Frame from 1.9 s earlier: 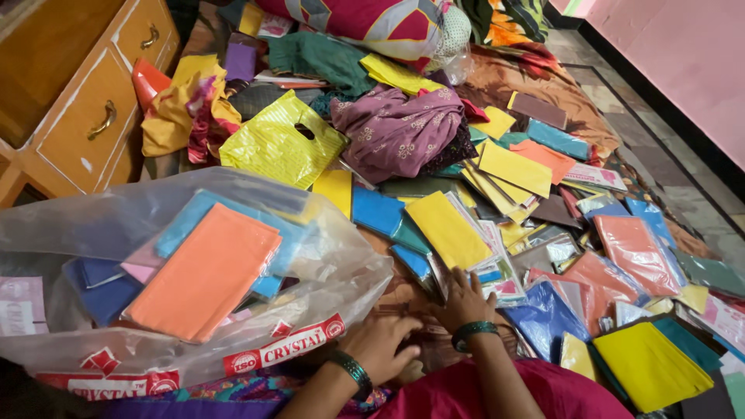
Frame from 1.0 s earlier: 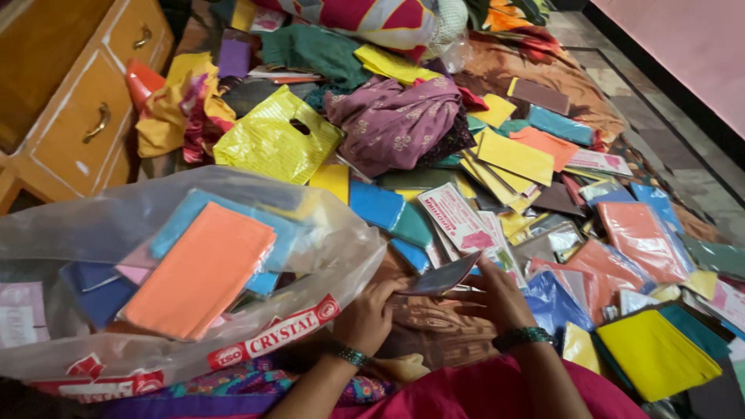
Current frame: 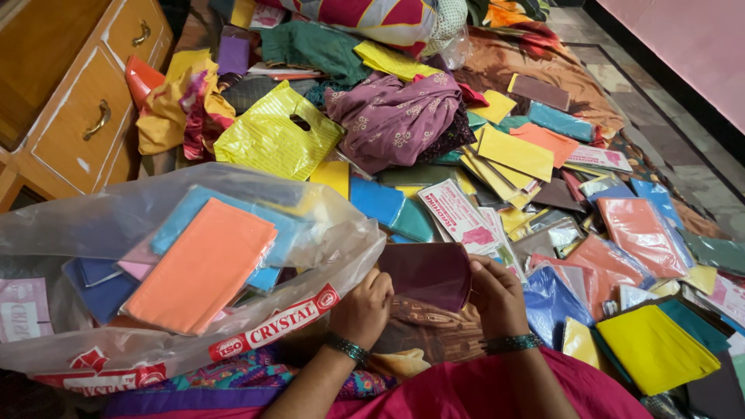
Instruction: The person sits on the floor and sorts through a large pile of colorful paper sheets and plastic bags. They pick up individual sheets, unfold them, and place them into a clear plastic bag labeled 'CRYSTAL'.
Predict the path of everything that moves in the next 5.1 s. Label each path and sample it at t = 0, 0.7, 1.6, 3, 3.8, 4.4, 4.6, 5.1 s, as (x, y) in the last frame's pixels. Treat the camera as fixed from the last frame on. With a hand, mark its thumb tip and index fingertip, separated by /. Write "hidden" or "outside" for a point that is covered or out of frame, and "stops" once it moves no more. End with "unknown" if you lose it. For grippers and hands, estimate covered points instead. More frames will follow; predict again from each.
clear sleeve with yellow card: (424, 276) (420, 279) (420, 281) (418, 277) (422, 266) (423, 262) (424, 263) (414, 306)
folded purple cloth: (425, 275) (421, 278) (421, 279) (420, 276) (432, 265) (465, 259) (532, 258) (424, 272)
left hand: (387, 290)/(384, 292) (386, 288)/(383, 291) (387, 287)/(384, 290) (381, 284)/(380, 290) (404, 297)/(394, 289) (375, 267)/(373, 256) (373, 271)/(367, 262) (432, 327)/(438, 294)
right hand: (479, 266)/(467, 260) (471, 269)/(461, 278) (469, 271)/(460, 279) (464, 279)/(462, 269) (479, 267)/(483, 259) (523, 258)/(523, 253) (582, 259)/(584, 257) (459, 271)/(460, 261)

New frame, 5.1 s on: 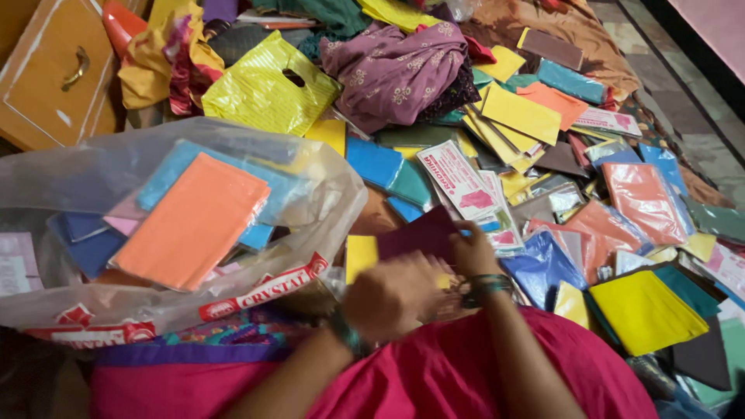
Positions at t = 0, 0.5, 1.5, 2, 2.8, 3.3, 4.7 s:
folded purple cloth: (419, 237) (404, 235) (406, 248) (405, 248) (397, 256) (385, 255) (405, 254)
left hand: (423, 291)/(431, 258) (415, 349)/(429, 317) (371, 340)/(373, 314) outside/(529, 408) (398, 244)/(396, 253) (396, 253)/(394, 255) (406, 248)/(408, 247)
right hand: (454, 238)/(456, 229) (441, 230)/(443, 219) (443, 243)/(446, 228) (440, 243)/(441, 232) (416, 256)/(410, 244) (411, 259)/(402, 253) (439, 247)/(432, 238)

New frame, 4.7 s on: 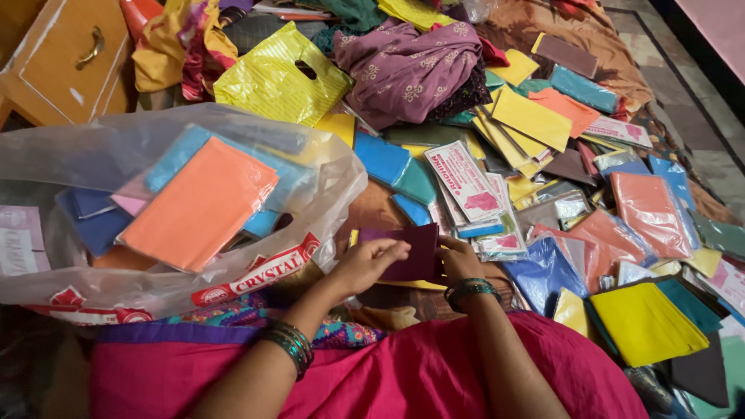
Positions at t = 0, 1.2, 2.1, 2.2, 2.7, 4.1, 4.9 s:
clear sleeve with yellow card: (398, 263) (398, 263) (384, 247) (376, 236) (365, 231) (383, 225) (382, 224)
folded purple cloth: (402, 253) (412, 240) (433, 262) (430, 258) (415, 257) (426, 253) (399, 251)
left hand: (401, 246)/(404, 245) (370, 233)/(377, 225) (396, 296)/(388, 261) (401, 273)/(393, 246) (386, 245)/(382, 243) (390, 260)/(388, 254) (378, 242)/(372, 216)
right hand: (436, 247)/(430, 238) (451, 235)/(476, 201) (433, 259)/(444, 255) (429, 251)/(432, 248) (420, 247)/(416, 243) (429, 244)/(423, 237) (413, 263)/(410, 253)

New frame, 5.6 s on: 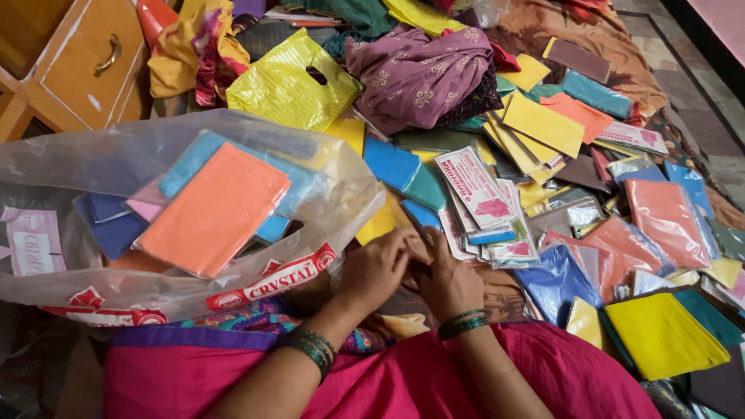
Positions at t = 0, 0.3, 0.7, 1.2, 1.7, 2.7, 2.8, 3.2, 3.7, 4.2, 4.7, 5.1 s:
clear sleeve with yellow card: (384, 223) (413, 200) (380, 200) (373, 187) (386, 177) (386, 190) (386, 190) (385, 189) (394, 191) (397, 208) stops
folded purple cloth: (417, 263) (437, 240) (413, 239) (418, 242) (422, 229) (422, 229) (422, 229) (421, 224) (419, 217) stops
left hand: (411, 250)/(412, 235) (412, 249)/(407, 243) (391, 228)/(390, 223) (371, 215)/(383, 209) (376, 215)/(390, 225) (379, 224)/(395, 235) (381, 225)/(392, 240) (386, 231)/(397, 243) (391, 234)/(390, 253) (404, 247)/(409, 259) (395, 242)/(399, 252) (400, 246)/(403, 254)
right hand: (414, 267)/(431, 231) (449, 250)/(454, 235) (412, 267)/(421, 239) (444, 269)/(444, 256) (456, 260)/(457, 249) (458, 262)/(467, 251) (458, 261)/(464, 253) (461, 252)/(466, 245) (457, 254)/(466, 255) (452, 246)/(457, 246) (459, 245)/(464, 242) (460, 242)/(463, 238)

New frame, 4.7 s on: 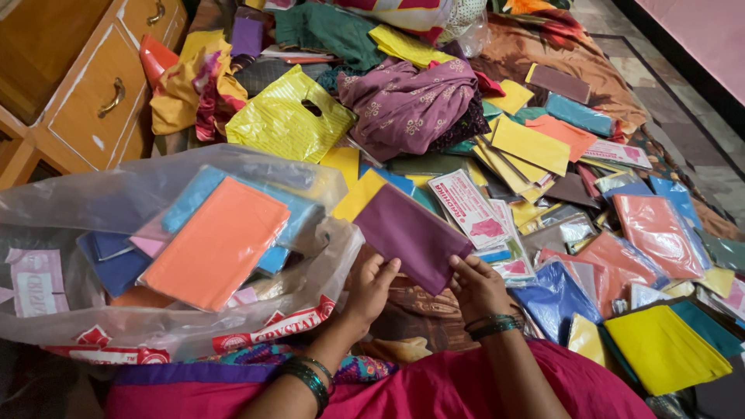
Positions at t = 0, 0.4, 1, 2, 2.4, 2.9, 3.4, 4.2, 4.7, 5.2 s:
clear sleeve with yellow card: (398, 228) (399, 228) (405, 232) (414, 231) (416, 242) (352, 201) (176, 253) stops
folded purple cloth: (413, 236) (411, 236) (418, 239) (422, 236) (417, 240) (344, 199) (174, 256) stops
folded dark teal cloth: hidden hidden hidden hidden hidden hidden hidden hidden (399, 256) (413, 280)
clear sleeve with white card: hidden hidden hidden hidden hidden hidden hidden hidden (399, 261) (412, 282)
left hand: (394, 260)/(399, 270) (399, 263)/(403, 271) (409, 266)/(407, 284) (412, 263)/(408, 281) (428, 283)/(423, 291) (370, 233)/(383, 248) (316, 221)/(342, 222) (425, 295)/(418, 289) (393, 258)/(387, 247) (395, 275)/(393, 272)
right hand: (458, 261)/(463, 258) (458, 258)/(461, 254) (457, 257)/(457, 260) (465, 260)/(467, 266) (456, 262)/(463, 271) (495, 251)/(486, 249) (439, 272)/(448, 255) (449, 264)/(457, 244) (453, 298)/(454, 276) (455, 257)/(452, 246)

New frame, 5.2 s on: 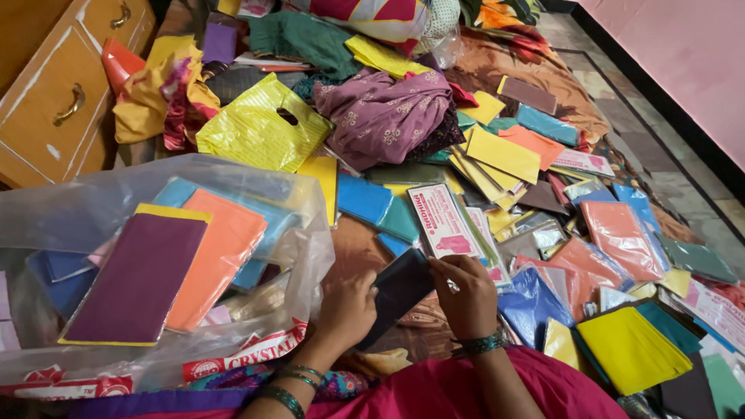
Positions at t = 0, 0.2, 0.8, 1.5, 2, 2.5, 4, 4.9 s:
folded dark teal cloth: (393, 293) (394, 295) (404, 298) (400, 286) (415, 273) (476, 251) (407, 262) (433, 260)
clear sleeve with white card: (392, 296) (393, 297) (401, 301) (389, 289) (392, 280) (383, 294) (378, 319) (378, 319)
left hand: (375, 289)/(372, 285) (375, 290)/(372, 287) (377, 296)/(382, 275) (403, 323)/(395, 249) (385, 301)/(393, 244) (380, 314)/(377, 249) (354, 262)/(358, 271) (350, 257)/(346, 249)
right hand: (434, 269)/(432, 258) (434, 268)/(432, 259) (439, 280)/(434, 269) (432, 269)/(437, 261) (445, 262)/(451, 256) (534, 248)/(534, 244) (476, 248)/(470, 252) (530, 244)/(525, 243)

